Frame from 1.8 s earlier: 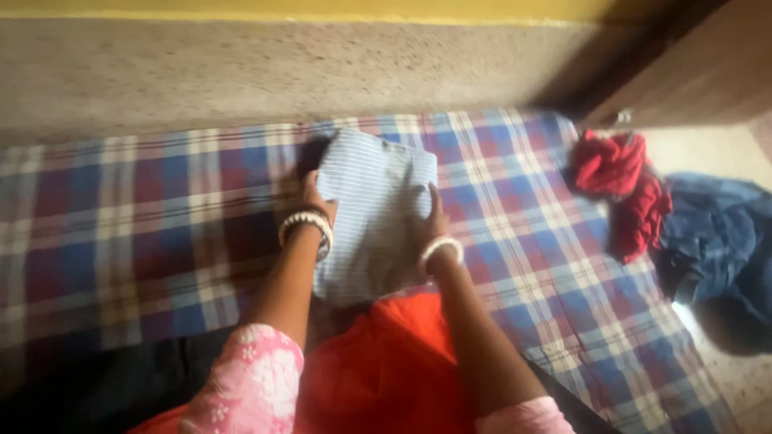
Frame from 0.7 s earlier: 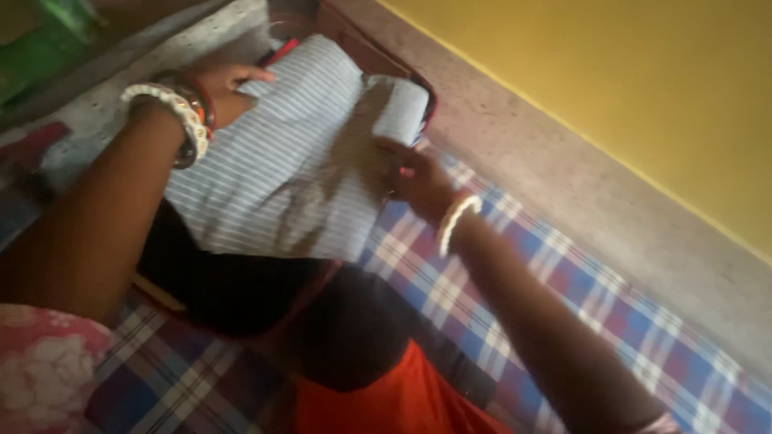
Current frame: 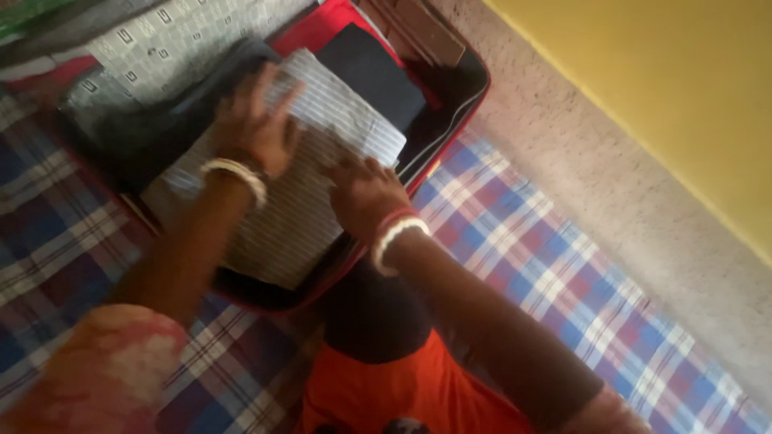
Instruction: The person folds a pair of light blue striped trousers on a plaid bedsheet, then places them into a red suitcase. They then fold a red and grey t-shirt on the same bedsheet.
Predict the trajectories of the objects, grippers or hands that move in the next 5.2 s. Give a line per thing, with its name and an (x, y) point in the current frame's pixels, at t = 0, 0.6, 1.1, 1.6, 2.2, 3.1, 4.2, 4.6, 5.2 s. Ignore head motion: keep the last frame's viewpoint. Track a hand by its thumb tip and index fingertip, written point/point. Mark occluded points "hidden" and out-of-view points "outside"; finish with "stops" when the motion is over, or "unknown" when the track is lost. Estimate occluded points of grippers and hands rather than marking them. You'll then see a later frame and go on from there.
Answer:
light blue striped trousers: (289, 181) (287, 18) (237, 168) hidden hidden (329, 141) hidden hidden hidden
left hand: (287, 124)/(296, 83) (336, 167)/(337, 135) (339, 186)/(340, 153) (330, 259)/(313, 201) (334, 211)/(325, 164) (342, 172)/(333, 132) (359, 280)/(339, 229) (429, 158)/(416, 99) (563, 129)/(591, 47)
right hand: (336, 190)/(326, 164) (357, 206)/(345, 155) (334, 223)/(348, 171) (335, 260)/(348, 192) (348, 246)/(354, 198) (328, 173)/(363, 144) (400, 269)/(396, 240) (451, 164)/(466, 121) (599, 120)/(612, 96)

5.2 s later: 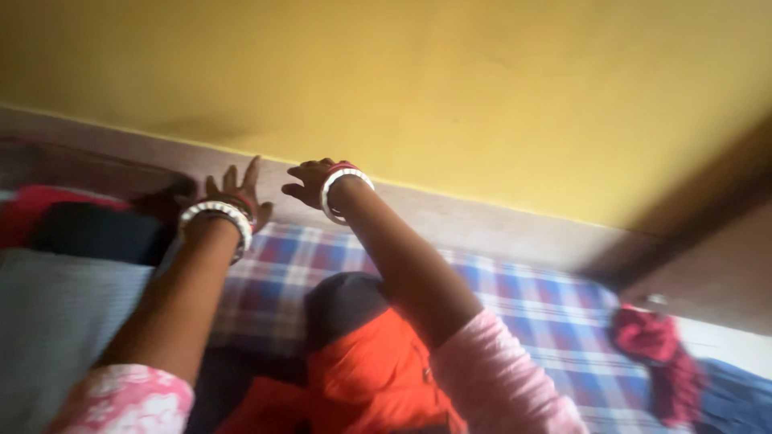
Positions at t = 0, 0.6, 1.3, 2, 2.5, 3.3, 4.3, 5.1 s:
red and grey t-shirt: (657, 356) (657, 356) (657, 356) (657, 356) (657, 356) (657, 356) (540, 270) (379, 212)
left hand: (271, 207)/(254, 160) (419, 196)/(407, 153) (473, 228)/(474, 186) (495, 266)/(498, 227) (518, 296)/(525, 263) (537, 305)/(549, 279) (492, 215)/(486, 201) (354, 167)/(362, 183)
right hand: (285, 191)/(292, 172) (440, 199)/(450, 174) (486, 244)/(488, 212) (500, 285)/(504, 256) (546, 315)/(552, 289) (571, 286)/(584, 279) (522, 230)/(525, 213) (430, 157)/(424, 145)

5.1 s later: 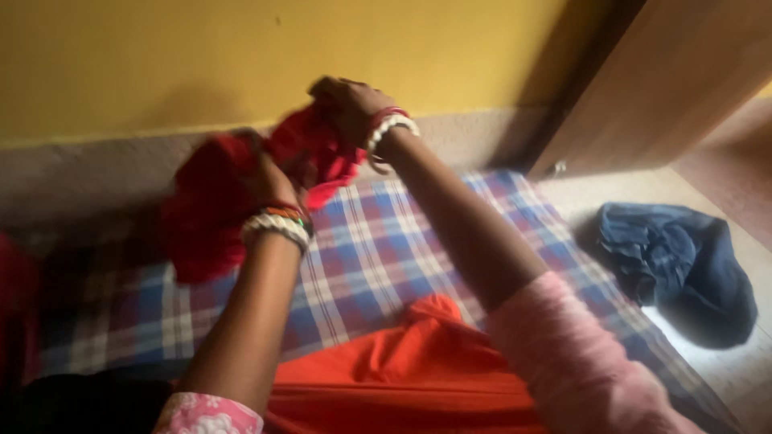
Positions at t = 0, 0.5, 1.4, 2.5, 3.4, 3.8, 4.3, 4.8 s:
red and grey t-shirt: (253, 187) (287, 225) (338, 198) (326, 220) (306, 218) (311, 208) (316, 189) (259, 57)
left hand: (247, 139)/(267, 155) (349, 221)/(352, 223) (384, 176)/(379, 154) (366, 261)/(360, 244) (328, 229)/(324, 236) (344, 243)/(309, 225) (301, 205)/(292, 174) (149, 41)/(150, 43)
right hand: (328, 105)/(317, 92) (398, 199)/(394, 198) (457, 221)/(458, 223) (435, 237)/(436, 225) (392, 229)/(391, 208) (380, 230)/(367, 195) (382, 201)/(380, 196) (341, 80)/(336, 85)

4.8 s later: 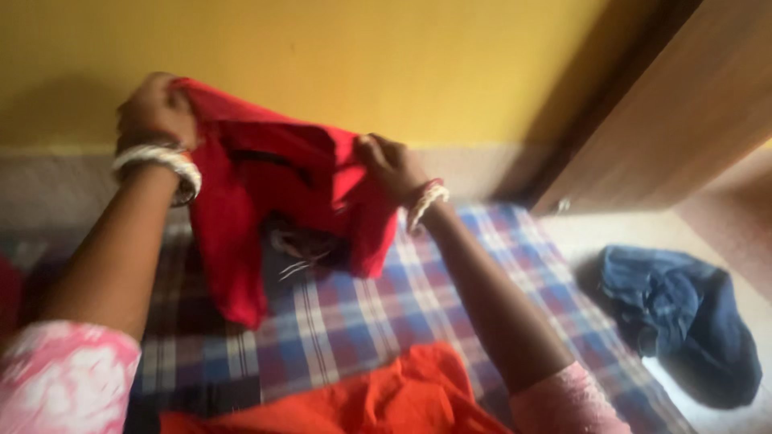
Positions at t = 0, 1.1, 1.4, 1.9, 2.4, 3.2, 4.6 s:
red and grey t-shirt: (283, 199) (298, 264) (314, 268) (358, 248) (373, 248) (401, 254) (386, 245)
left hand: (176, 93)/(177, 93) (367, 167)/(363, 166) (412, 168)/(411, 159) (416, 270)/(427, 242) (377, 273)/(375, 248) (279, 295)/(248, 288) (341, 299)/(329, 276)
right hand: (362, 140)/(356, 142) (448, 252)/(442, 249) (483, 267)/(476, 263) (421, 268)/(415, 242) (456, 248)/(465, 232) (353, 332)/(337, 296) (476, 277)/(466, 275)

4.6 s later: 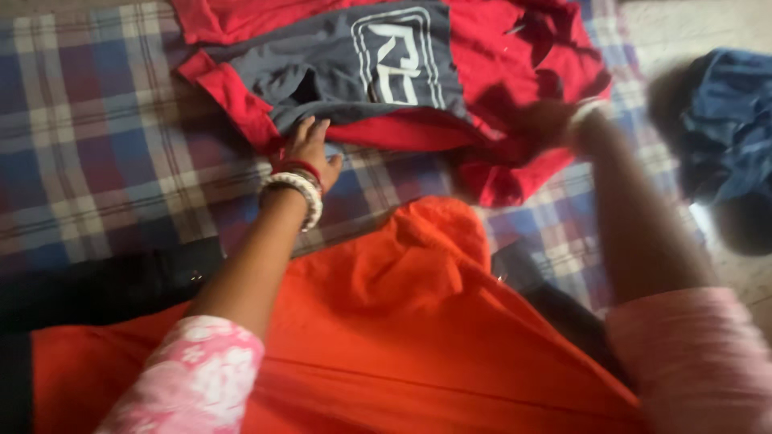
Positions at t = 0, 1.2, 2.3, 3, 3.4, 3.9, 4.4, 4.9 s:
red and grey t-shirt: (410, 78) (349, 94) (345, 111) (340, 118) (367, 118) (389, 131) (414, 118) (411, 122)
left hand: (337, 156)/(322, 119) (221, 145)/(216, 140) (437, 210)/(449, 181) (447, 213)/(452, 196) (423, 164)/(430, 131) (376, 165)/(381, 134) (249, 130)/(223, 95) (240, 103)/(205, 100)
right hand: (523, 141)/(511, 134) (514, 187)/(500, 170) (487, 184)/(482, 181) (547, 193)/(563, 184) (451, 169)/(463, 136) (429, 172)/(437, 143) (277, 220)/(264, 169) (263, 249)/(234, 223)

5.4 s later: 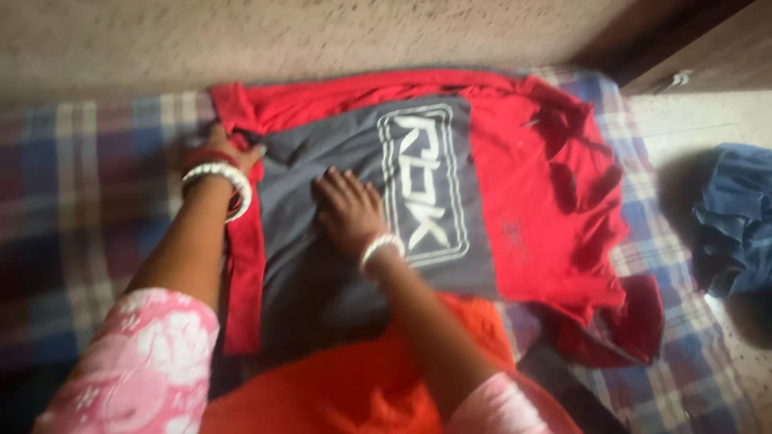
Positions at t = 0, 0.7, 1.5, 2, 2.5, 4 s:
red and grey t-shirt: (422, 199) (416, 195) (398, 184) (404, 202) (400, 202) (389, 205)
left hand: (255, 146)/(225, 140) (333, 172)/(335, 142) (269, 176)/(261, 140) (250, 171)/(245, 131) (235, 150)/(218, 112) (230, 150)/(205, 108)
right hand: (317, 212)/(318, 175) (319, 227)/(321, 192) (340, 187)/(348, 147) (338, 211)/(343, 165) (346, 155)/(363, 114) (313, 126)/(322, 84)

